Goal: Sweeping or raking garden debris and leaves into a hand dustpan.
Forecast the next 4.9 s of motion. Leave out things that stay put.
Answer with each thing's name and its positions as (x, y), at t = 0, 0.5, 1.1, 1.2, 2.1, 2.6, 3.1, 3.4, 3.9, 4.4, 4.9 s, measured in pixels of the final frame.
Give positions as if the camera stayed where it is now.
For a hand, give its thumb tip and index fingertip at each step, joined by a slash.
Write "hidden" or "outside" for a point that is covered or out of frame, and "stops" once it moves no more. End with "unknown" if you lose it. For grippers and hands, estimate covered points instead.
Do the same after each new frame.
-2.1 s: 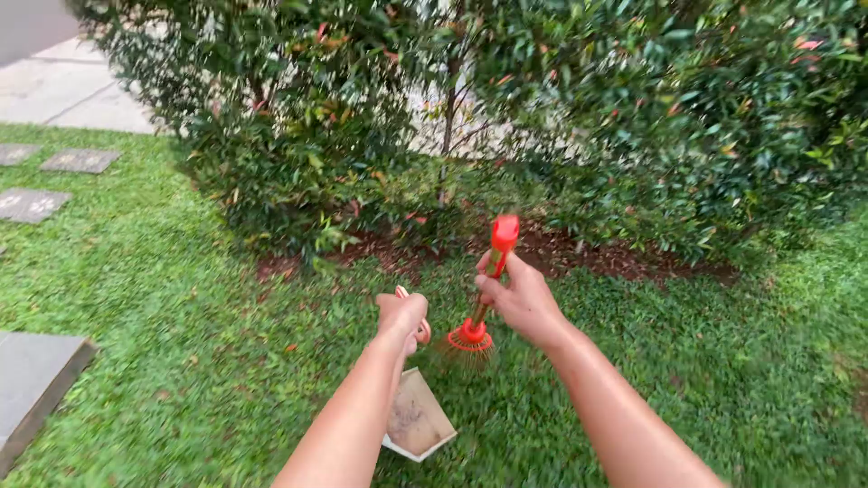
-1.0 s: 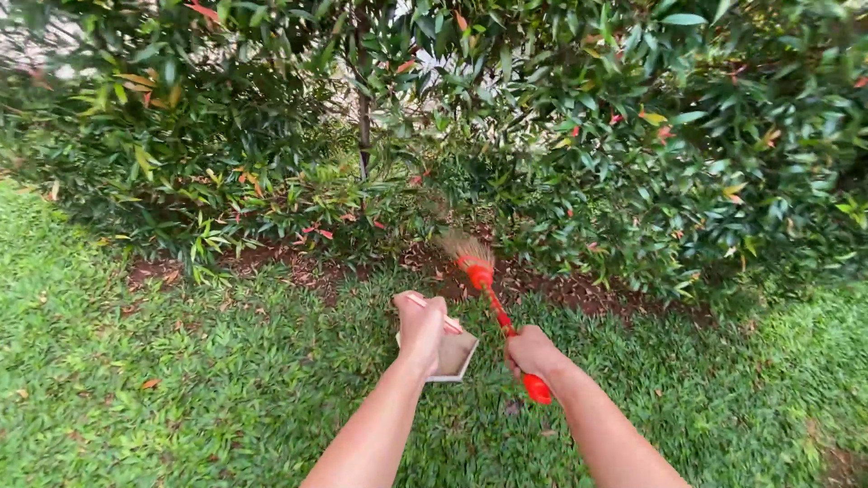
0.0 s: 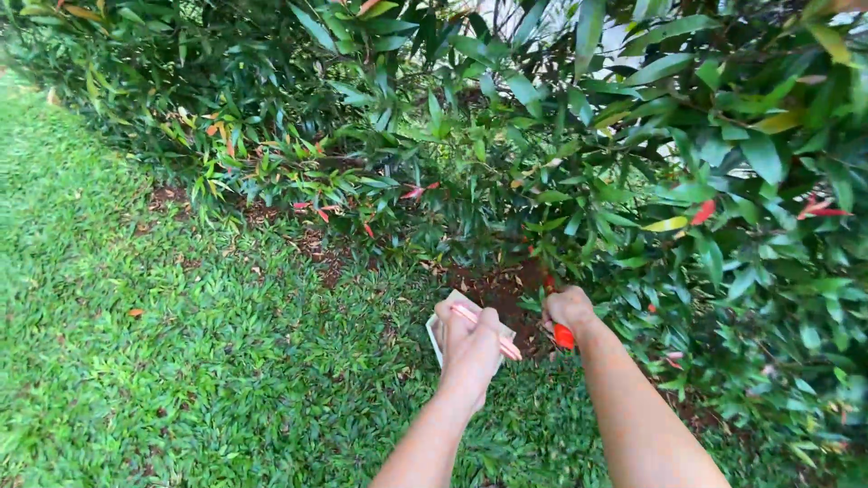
stick broom with red and green handle: (548, 281) (557, 295) (545, 307) (537, 304) (534, 349) (520, 373) (509, 387) (556, 351) (568, 365) (568, 381) (552, 401)
white long-handled dustpan: (464, 329) (466, 330) (465, 340) (460, 344) (464, 350) (458, 369) (444, 370) (450, 369) (484, 353) (478, 363) (474, 366)
left hand: (488, 310)/(466, 309) (488, 295)/(468, 291) (496, 290)/(476, 300) (503, 296)/(481, 303) (491, 313)/(465, 323) (472, 290)/(440, 303) (457, 281)/(430, 298) (479, 297)/(465, 304) (525, 291)/(505, 298) (514, 300)/(492, 305) (500, 310)/(482, 315)
right hand: (547, 306)/(546, 315) (616, 361)/(608, 355) (591, 345)/(598, 354) (556, 332)/(556, 343) (572, 373)/(568, 382) (545, 410)/(539, 408) (540, 424)/(539, 430) (613, 389)/(599, 387) (626, 408)/(614, 399) (605, 417)/(596, 419) (577, 440)/(571, 442)

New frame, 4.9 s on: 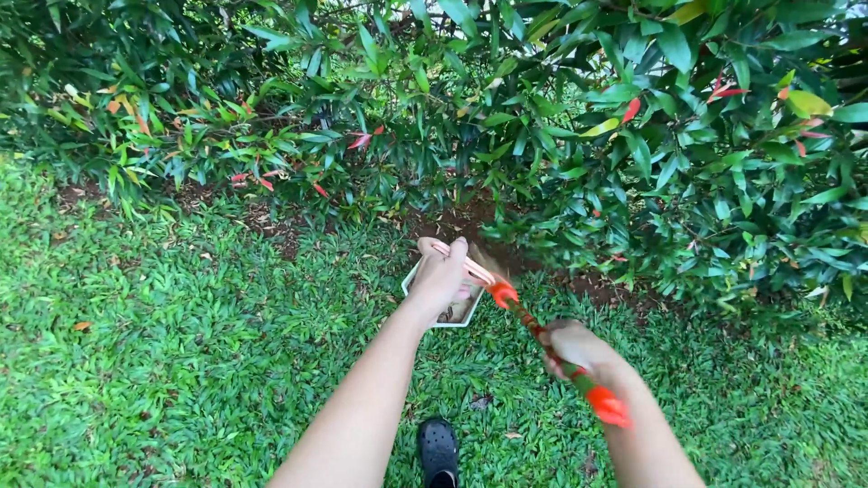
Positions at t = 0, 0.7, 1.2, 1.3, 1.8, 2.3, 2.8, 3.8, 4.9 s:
stick broom with red and green handle: (519, 312) (545, 231) (560, 228) (540, 240) (551, 239) (538, 248) (515, 290) (482, 287) (453, 215)
white long-handled dustpan: (448, 294) (445, 251) (452, 257) (450, 259) (453, 263) (448, 284) (414, 309) (380, 289) (366, 259)
left hand: (462, 238)/(446, 248) (488, 187)/(470, 199) (492, 193)/(473, 206) (487, 196)/(470, 209) (481, 200)/(463, 215) (447, 195)/(429, 220) (425, 222)/(411, 232) (357, 202)/(354, 216) (338, 186)/(337, 203)
right hand: (545, 338)/(541, 341) (546, 250)/(552, 263) (576, 235)/(575, 248) (561, 253)/(565, 265) (566, 256)/(562, 263) (572, 269)/(571, 278) (582, 316)/(572, 319) (544, 318)/(538, 311) (444, 210)/(441, 213)

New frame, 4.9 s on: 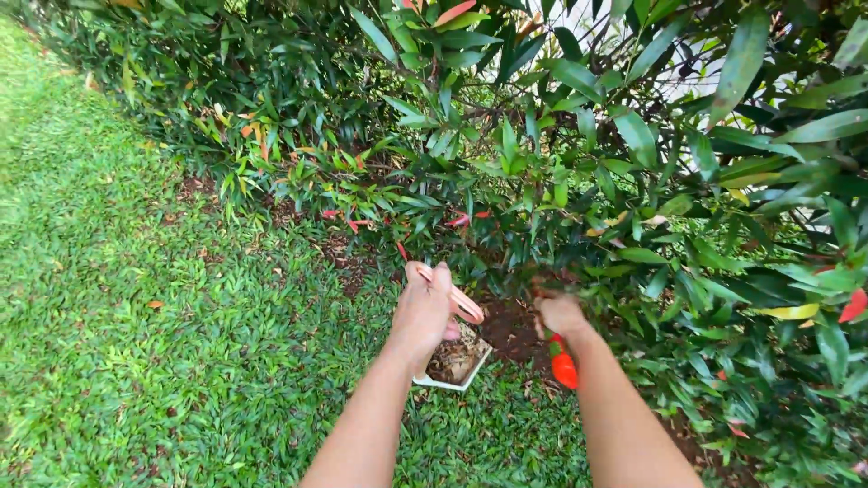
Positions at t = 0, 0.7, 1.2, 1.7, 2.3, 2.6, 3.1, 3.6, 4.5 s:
stick broom with red and green handle: (545, 309) (521, 295) (552, 310) (527, 315) (473, 326) (476, 379) (488, 411) (573, 367) (550, 396)
white long-handled dustpan: (450, 352) (448, 355) (435, 364) (395, 355) (377, 353) (376, 356) (387, 370) (458, 357) (447, 360)
left hand: (443, 264)/(435, 278) (436, 266)/(432, 281) (401, 258)/(399, 276) (391, 253)/(387, 268) (369, 251)/(369, 264) (367, 257)/(362, 268) (389, 274)/(388, 284) (472, 273)/(467, 285) (457, 266)/(451, 280)
right hand: (536, 301)/(531, 302) (528, 315)/(531, 323) (588, 343)/(583, 342) (582, 362)/(578, 348) (522, 384)/(514, 371) (527, 441)/(516, 413) outside/(544, 461) (586, 394)/(581, 394) (626, 477)/(621, 450)

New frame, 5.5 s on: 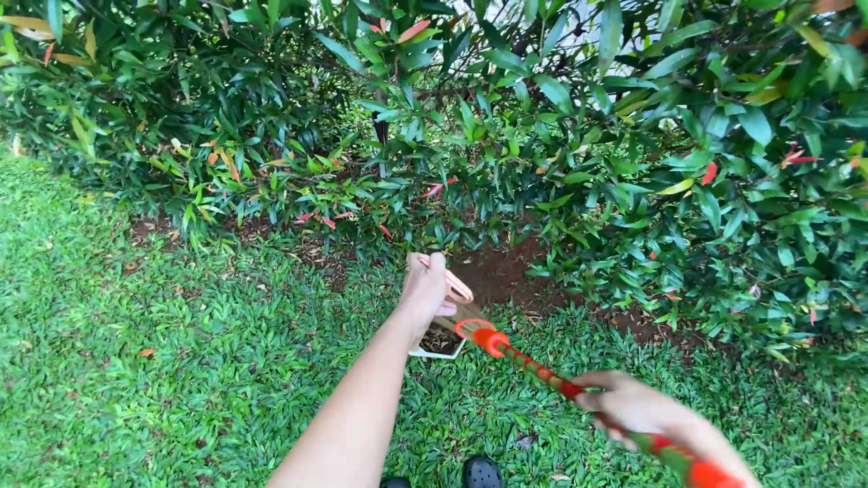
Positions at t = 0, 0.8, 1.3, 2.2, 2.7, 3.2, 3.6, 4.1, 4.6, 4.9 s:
stick broom with red and green handle: (518, 358) (563, 363) (566, 377) (561, 410) (556, 377) (558, 355) (559, 301) (513, 315) (481, 325) (474, 302)
white long-handled dustpan: (438, 332) (468, 351) (490, 350) (499, 356) (473, 344) (459, 333) (435, 315) (424, 314) (410, 319) (392, 323)
left hand: (438, 255)/(436, 265) (482, 278)/(474, 286) (505, 275)/(498, 283) (513, 287)/(502, 294) (479, 272)/(471, 279) (443, 256)/(438, 267) (417, 238)/(413, 250) (402, 241)/(401, 250) (385, 244)/(385, 253) (363, 244)/(364, 254)
right hand: (580, 402)/(566, 387) (606, 424)/(597, 415) (632, 447)/(620, 436) (579, 469)/(574, 453) (574, 420)/(567, 413) (583, 400)/(576, 386) (602, 338)/(593, 338) (573, 345)/(565, 333) (537, 365)/(526, 345) (509, 346)/(504, 331)

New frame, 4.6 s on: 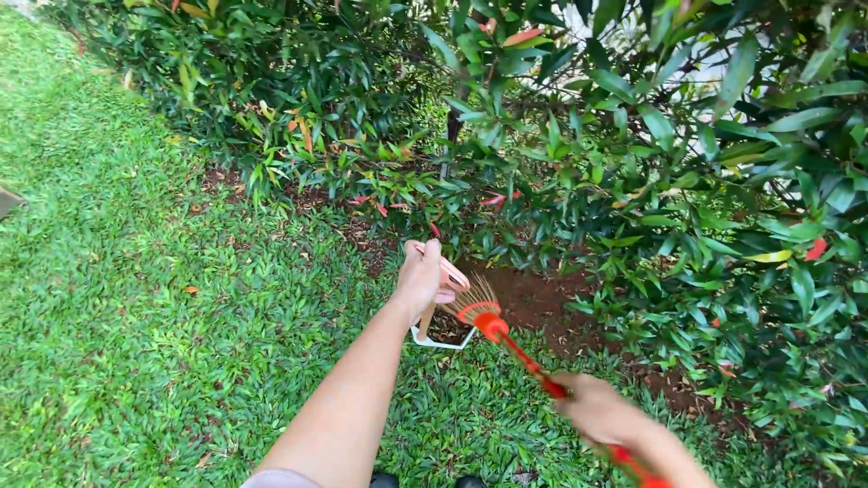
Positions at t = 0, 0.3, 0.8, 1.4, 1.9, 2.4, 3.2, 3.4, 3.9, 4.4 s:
stick broom with red and green handle: (511, 346) (509, 320) (557, 316) (542, 255) (524, 264) (506, 267) (515, 282) (499, 294) (535, 308) (522, 331)
white long-handled dustpan: (442, 321) (423, 320) (438, 297) (453, 274) (435, 282) (426, 279) (431, 286) (432, 292) (430, 301) (430, 303)
left hand: (435, 241)/(432, 250) (414, 236)/(412, 246) (441, 216)/(438, 228) (443, 199)/(440, 214) (417, 209)/(420, 224) (410, 208)/(414, 224) (410, 220)/(413, 234) (409, 221)/(412, 236) (405, 230)/(409, 244) (414, 234)/(415, 245)
right hand: (562, 402)/(554, 378) (536, 375)/(533, 358) (596, 374)/(593, 368) (569, 303)/(565, 295) (569, 300)/(565, 291) (523, 302)/(521, 294) (564, 332)/(560, 319) (522, 328)/(523, 312) (562, 357)/(559, 343) (562, 395)/(560, 378)

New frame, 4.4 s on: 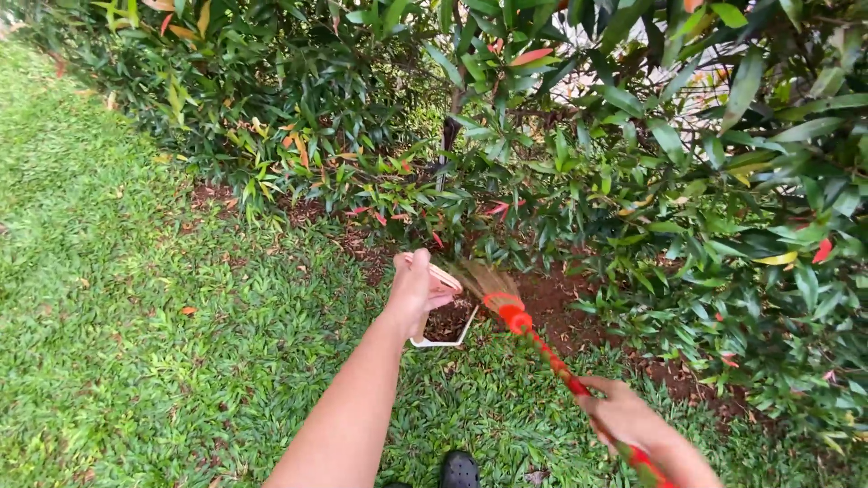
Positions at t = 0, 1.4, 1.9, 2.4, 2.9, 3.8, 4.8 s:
stick broom with red and green handle: (533, 338) (435, 348) (335, 276) (342, 244) (327, 238) (321, 245) (282, 247)
white long-handled dustpan: (443, 317) (379, 322) (218, 287) (207, 223) (203, 205) (189, 222) (181, 236)
left hand: (424, 250)/(424, 259) (318, 246)/(327, 256) (203, 204)/(226, 220) (178, 166)/(190, 174) (179, 132)/(200, 144) (188, 146)/(203, 160) (153, 161)/(174, 179)
right hand: (578, 401)/(574, 383) (495, 426)/(487, 402) (346, 329)/(355, 319) (346, 275)/(348, 276) (337, 264)/(342, 256) (338, 286)/(347, 281) (310, 287)/(317, 286)

